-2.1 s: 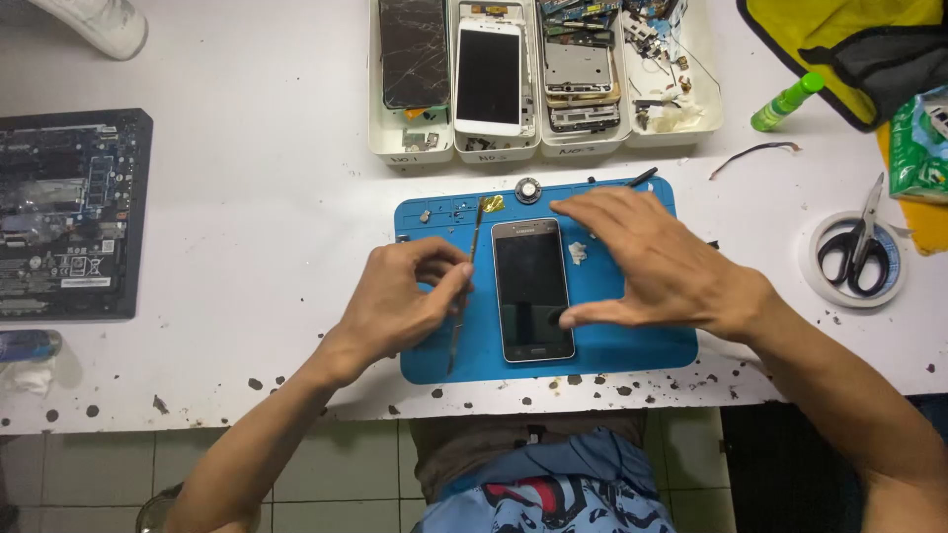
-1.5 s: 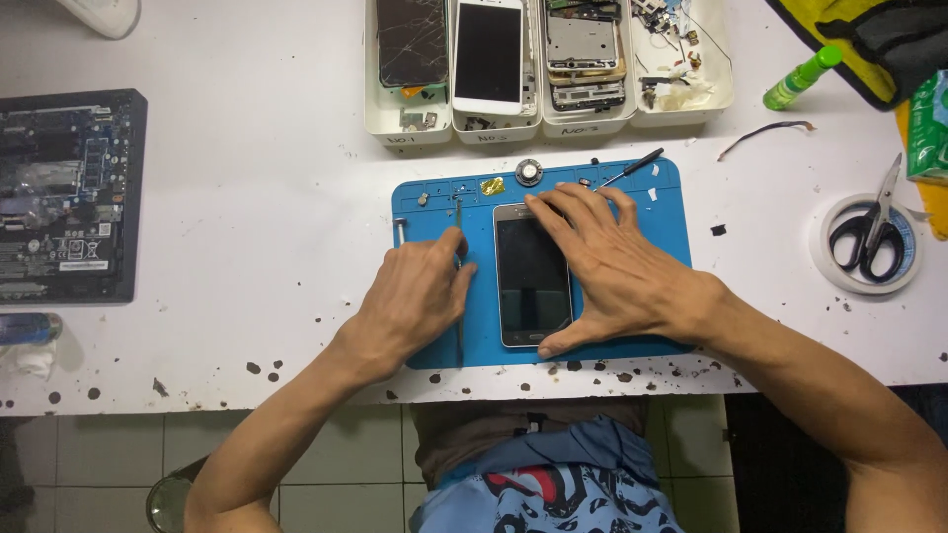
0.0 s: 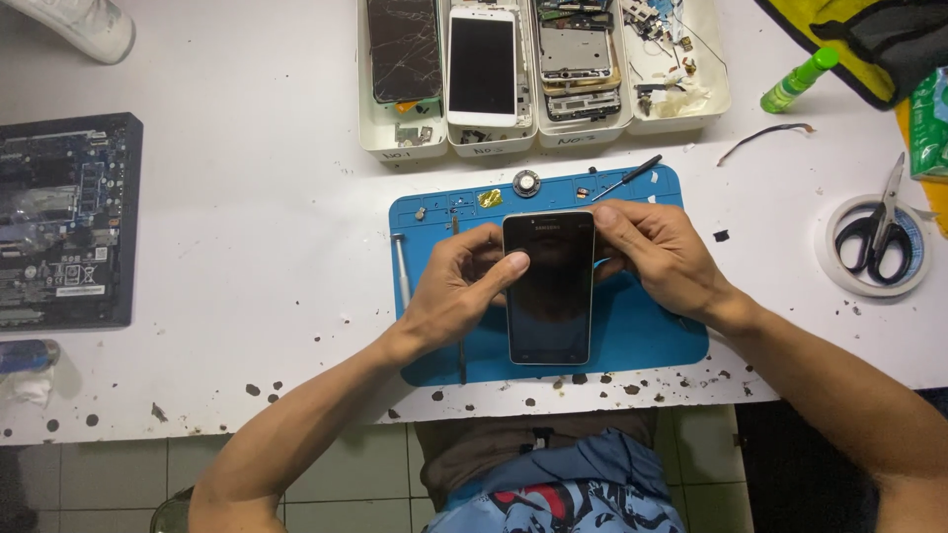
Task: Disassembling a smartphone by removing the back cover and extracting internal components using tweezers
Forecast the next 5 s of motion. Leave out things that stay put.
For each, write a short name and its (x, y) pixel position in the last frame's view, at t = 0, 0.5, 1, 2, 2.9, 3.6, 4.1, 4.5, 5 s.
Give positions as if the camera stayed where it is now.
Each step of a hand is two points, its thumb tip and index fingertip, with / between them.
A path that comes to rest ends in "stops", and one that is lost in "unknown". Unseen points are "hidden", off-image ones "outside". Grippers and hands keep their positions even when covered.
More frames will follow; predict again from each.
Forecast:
Samsung smartphone: (548, 289) (548, 288) (511, 303) (543, 277) (548, 255) (542, 289) (532, 297) (527, 294) (542, 267)
white phone back cover: hidden hidden (511, 303) (543, 277) (548, 254) (542, 288) (532, 297) (527, 294) (543, 267)
left hand: (528, 256)/(534, 259) (515, 245)/(527, 260) (516, 248)/(548, 245) (540, 295)/(557, 268) (532, 272)/(542, 263) (518, 307)/(509, 183) (498, 263)/(501, 204) (486, 230)/(495, 204) (533, 293)/(502, 184)
right hand: (605, 208)/(563, 218) (598, 209)/(563, 220) (559, 278)/(537, 236) (580, 239)/(579, 203) (563, 243)/(553, 242) (560, 257)/(540, 272) (556, 280)/(535, 284) (547, 289)/(543, 291) (564, 266)/(562, 256)

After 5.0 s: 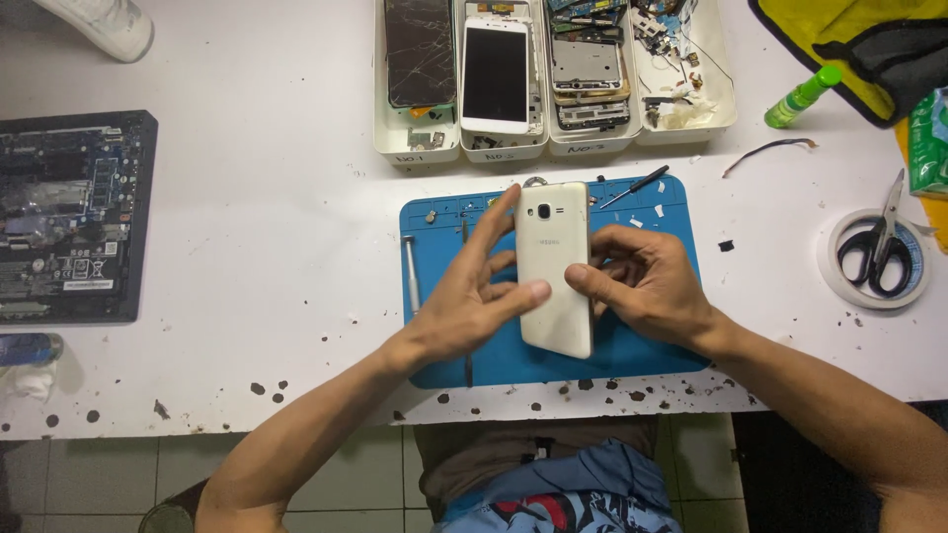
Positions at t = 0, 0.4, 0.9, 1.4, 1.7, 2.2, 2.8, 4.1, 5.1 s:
Samsung smartphone: (554, 269) (534, 281) (540, 311) (548, 282) (536, 286) (544, 289) (547, 292) (553, 299) (548, 280)
white phone back cover: (554, 269) (529, 281) (538, 311) (549, 282) (545, 286) (550, 289) (553, 291) (561, 298) (560, 304)
left hand: (546, 293)/(516, 187) (543, 302)/(519, 204) (560, 328)/(534, 222) (558, 317)/(582, 242) (543, 320)/(554, 227) (541, 296)/(568, 231) (541, 295)/(572, 238) (545, 298)/(579, 243) (535, 289)/(576, 250)
right hand: (574, 269)/(571, 260) (567, 278)/(552, 248) (571, 268)/(560, 221) (593, 228)/(584, 195) (580, 244)/(576, 198) (566, 296)/(595, 219) (560, 299)/(605, 214) (560, 287)/(617, 235) (595, 273)/(592, 255)

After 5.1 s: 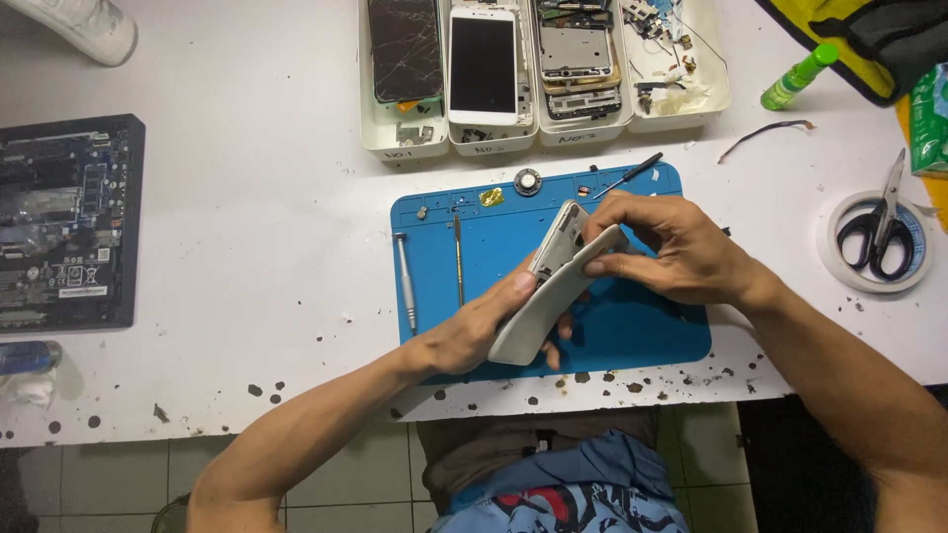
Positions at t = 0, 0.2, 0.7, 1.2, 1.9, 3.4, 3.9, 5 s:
Samsung smartphone: (539, 275) (537, 278) (526, 255) (509, 240) (495, 241) (531, 283) (534, 286) (545, 321)
white phone back cover: (552, 299) (578, 313) (593, 282) (592, 286) (593, 265) (627, 226) (639, 207) (656, 193)
left hand: (526, 284)/(568, 243) (515, 278)/(561, 237) (515, 287)/(548, 216) (526, 292)/(531, 213) (493, 240)/(508, 216) (525, 300)/(494, 208) (538, 277)/(492, 209) (503, 367)/(517, 224)
right hand: (587, 267)/(583, 249) (605, 280)/(611, 274) (622, 254)/(622, 246) (632, 257)/(613, 220) (597, 223)/(583, 177) (632, 165)/(623, 138) (654, 156)/(646, 128) (665, 134)/(650, 111)

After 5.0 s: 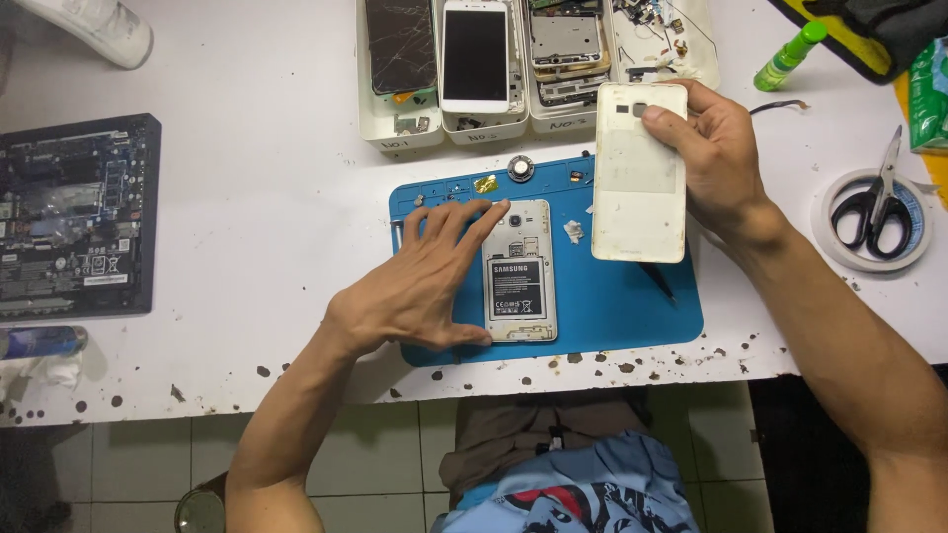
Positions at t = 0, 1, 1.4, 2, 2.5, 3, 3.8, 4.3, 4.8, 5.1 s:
white phone back cover: (640, 173) (621, 177) (571, 185) (593, 153) (572, 158) (498, 218) (336, 278) (336, 285) (347, 274) (347, 269)
small black-handled screwdriver: (613, 141) (613, 141) (613, 141) (613, 141) (613, 141) (613, 141) (626, 160) (626, 176) (636, 185) (631, 193)
left hand: (494, 345)/(504, 205) (414, 190)/(410, 225) (439, 192)/(452, 184) (402, 179)/(391, 210) (404, 169)/(406, 169) (472, 223)/(462, 157) (315, 293)/(296, 246) (327, 293)/(300, 253) (340, 280)/(310, 234) (341, 274)/(311, 231)
right hand: (646, 114)/(633, 93) (656, 122)/(634, 103) (624, 147)/(595, 107) (648, 115)/(625, 70) (623, 123)/(599, 91) (581, 172)/(558, 138) (642, 160)/(630, 146) (643, 189)/(629, 164) (651, 214)/(640, 180) (638, 215)/(631, 187)

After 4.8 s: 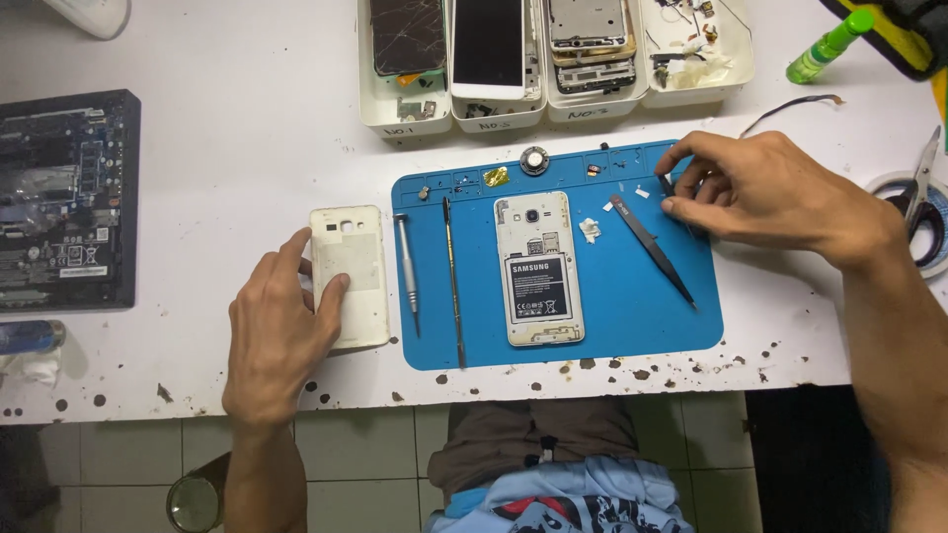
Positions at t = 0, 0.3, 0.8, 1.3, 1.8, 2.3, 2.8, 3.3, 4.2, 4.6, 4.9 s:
white phone back cover: (350, 277) (350, 271) (352, 273) (340, 226) stops
small black-handled screwdriver: (668, 190) (663, 198) (682, 234) (685, 242) (672, 228) (664, 206) (621, 165) (591, 146) (569, 167) (563, 170) (573, 176)
left hand: (340, 281)/(308, 230) (342, 274)/(309, 227) (344, 273)/(310, 233) (345, 218)/(335, 218) (423, 199)/(406, 209) (427, 206)/(407, 212) (449, 199)/(459, 171) (532, 220)/(541, 163) (494, 211)/(533, 181) (494, 211)/(535, 179) (504, 213)/(535, 179)
right hand: (674, 216)/(663, 179) (660, 217)/(653, 187) (656, 218)/(648, 188) (654, 215)/(647, 191) (654, 204)/(641, 183) (652, 194)/(638, 165) (636, 180)/(630, 131) (600, 148)/(596, 138) (573, 176)/(579, 161) (568, 182)/(574, 164) (581, 186)/(583, 168)

